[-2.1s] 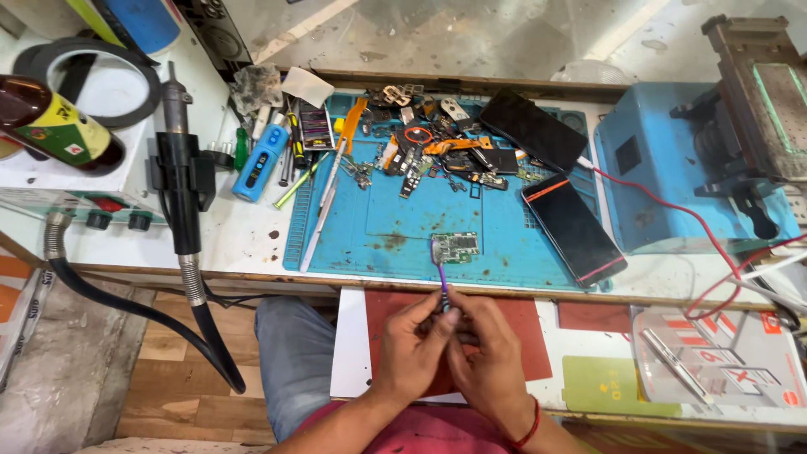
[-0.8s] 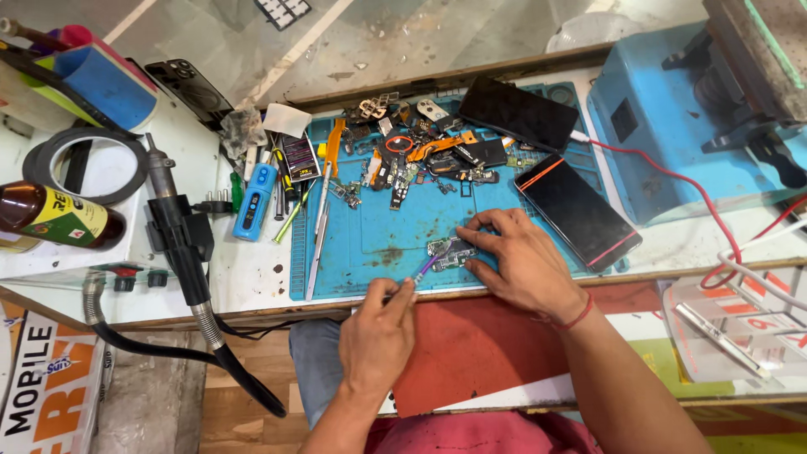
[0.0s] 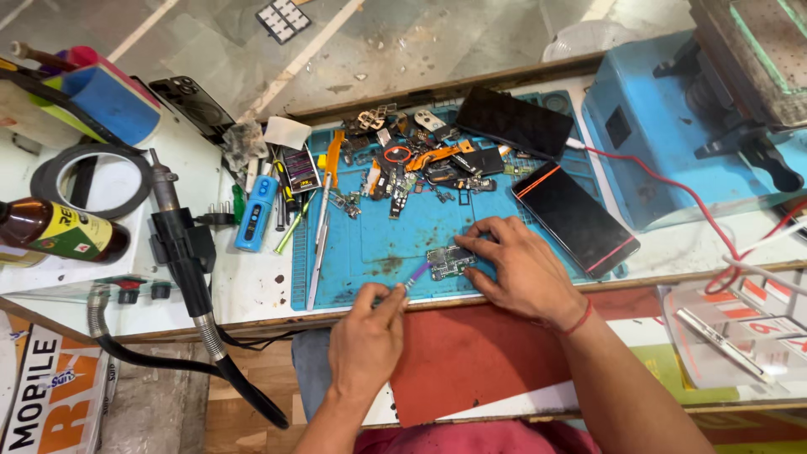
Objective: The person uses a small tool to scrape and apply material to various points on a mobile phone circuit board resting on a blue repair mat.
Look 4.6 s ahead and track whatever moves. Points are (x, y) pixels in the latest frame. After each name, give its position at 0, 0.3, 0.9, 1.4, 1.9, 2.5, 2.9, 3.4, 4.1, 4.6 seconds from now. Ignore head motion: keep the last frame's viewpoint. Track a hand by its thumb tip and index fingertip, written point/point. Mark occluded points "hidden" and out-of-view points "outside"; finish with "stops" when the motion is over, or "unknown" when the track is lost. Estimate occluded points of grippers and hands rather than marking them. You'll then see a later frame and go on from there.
purple-handled toothbrush: (412, 279) (410, 273) (424, 284) (424, 279) (419, 284) (428, 284) (407, 277) (413, 274) (412, 276) (409, 280)

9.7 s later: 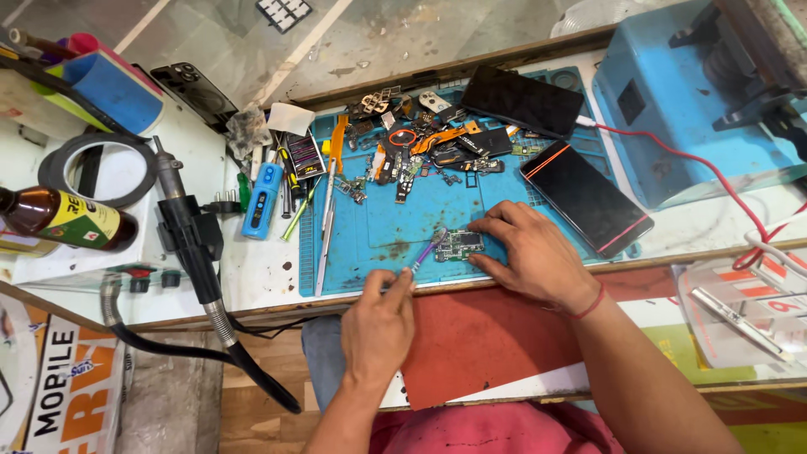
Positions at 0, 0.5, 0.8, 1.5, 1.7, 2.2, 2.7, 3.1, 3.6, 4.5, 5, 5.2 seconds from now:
purple-handled toothbrush: (419, 260) (421, 258) (432, 268) (421, 261) (417, 260) (419, 265) (413, 260) (426, 282) (417, 280) (431, 286) (416, 270) (433, 277)
left hand: (408, 288)/(410, 276) (412, 284)/(412, 272) (425, 294)/(426, 277) (409, 290)/(413, 271) (406, 287)/(409, 272) (408, 294)/(412, 275) (400, 288)/(404, 271) (407, 308)/(415, 290) (402, 306)/(405, 292) (408, 319)/(419, 296) (403, 299)/(407, 282) (418, 306)/(422, 287)
right hand: (471, 260)/(471, 230) (475, 263)/(469, 229) (474, 261)/(469, 228) (471, 259)/(466, 227) (475, 254)/(466, 228) (475, 256)/(466, 234) (477, 257)/(465, 233) (469, 259)/(456, 237) (468, 262)/(455, 239) (471, 254)/(459, 232) (475, 252)/(463, 230) (473, 251)/(464, 228)

